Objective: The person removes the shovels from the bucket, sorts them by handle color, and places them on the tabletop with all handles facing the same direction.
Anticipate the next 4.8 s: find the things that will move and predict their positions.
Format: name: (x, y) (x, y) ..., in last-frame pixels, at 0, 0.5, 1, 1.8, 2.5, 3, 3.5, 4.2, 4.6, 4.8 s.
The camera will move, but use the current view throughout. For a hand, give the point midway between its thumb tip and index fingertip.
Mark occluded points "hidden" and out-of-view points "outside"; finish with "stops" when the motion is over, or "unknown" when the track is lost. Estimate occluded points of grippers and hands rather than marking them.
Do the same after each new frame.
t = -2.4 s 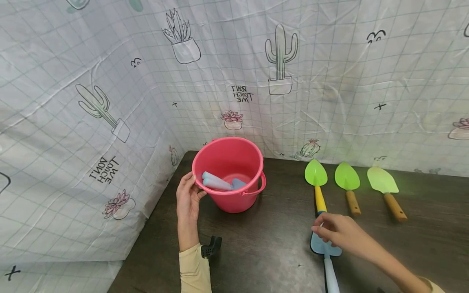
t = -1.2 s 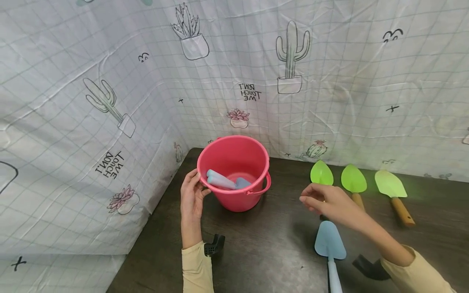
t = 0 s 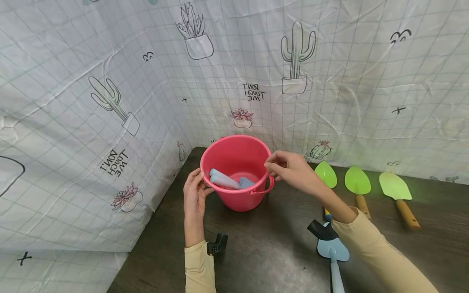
right hand: (273, 166) (258, 165) (243, 168) (233, 169) (223, 177) (222, 182) (225, 185) stops

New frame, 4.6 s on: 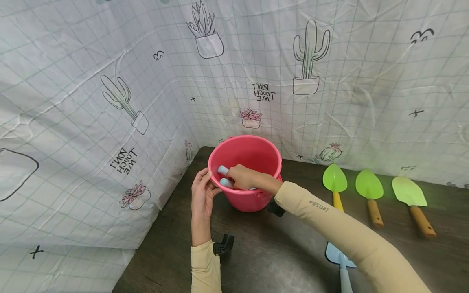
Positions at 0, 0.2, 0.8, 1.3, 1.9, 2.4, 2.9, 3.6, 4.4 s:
light blue shovel with pale handle: (231, 185) (231, 184) (232, 183) (241, 173) (257, 174) (264, 167) (268, 160) (268, 160) (282, 174)
right hand: (236, 188) (236, 188) (236, 185) (248, 172) (272, 161) (285, 156) (288, 151) (286, 156) (295, 172)

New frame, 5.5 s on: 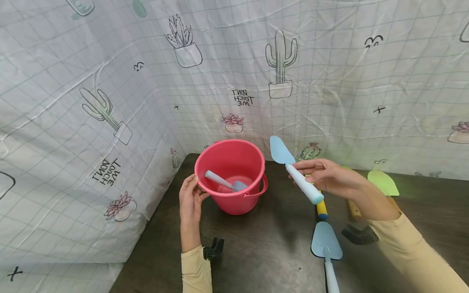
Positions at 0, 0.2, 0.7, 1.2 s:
light blue shovel with pale handle: (293, 171) (299, 172) (322, 176) (341, 184)
right hand: (305, 173) (312, 175) (333, 180) (352, 189)

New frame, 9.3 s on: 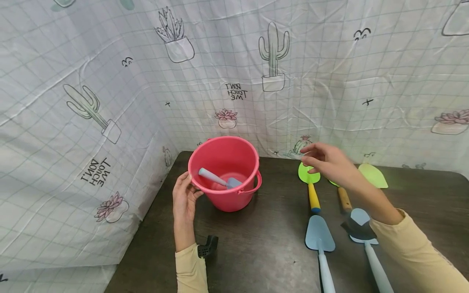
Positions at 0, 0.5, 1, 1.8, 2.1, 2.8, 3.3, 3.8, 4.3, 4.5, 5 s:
right hand: (306, 156) (292, 158) (279, 159) (254, 158) (246, 160) (232, 166) (227, 168) (223, 168) (220, 168) (218, 167) (216, 170)

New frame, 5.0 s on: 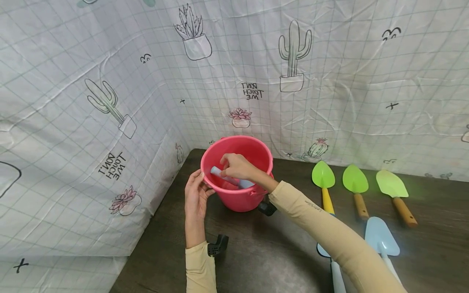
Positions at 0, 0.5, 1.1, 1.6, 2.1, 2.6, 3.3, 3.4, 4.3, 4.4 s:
light blue shovel with pale handle: (232, 181) (232, 181) (232, 181) (231, 184) (231, 185) (232, 184) (234, 175) (236, 174) (248, 174) (249, 173)
right hand: (228, 170) (225, 173) (223, 176) (223, 182) (231, 189) (232, 187) (237, 172) (238, 172) (255, 169) (256, 169)

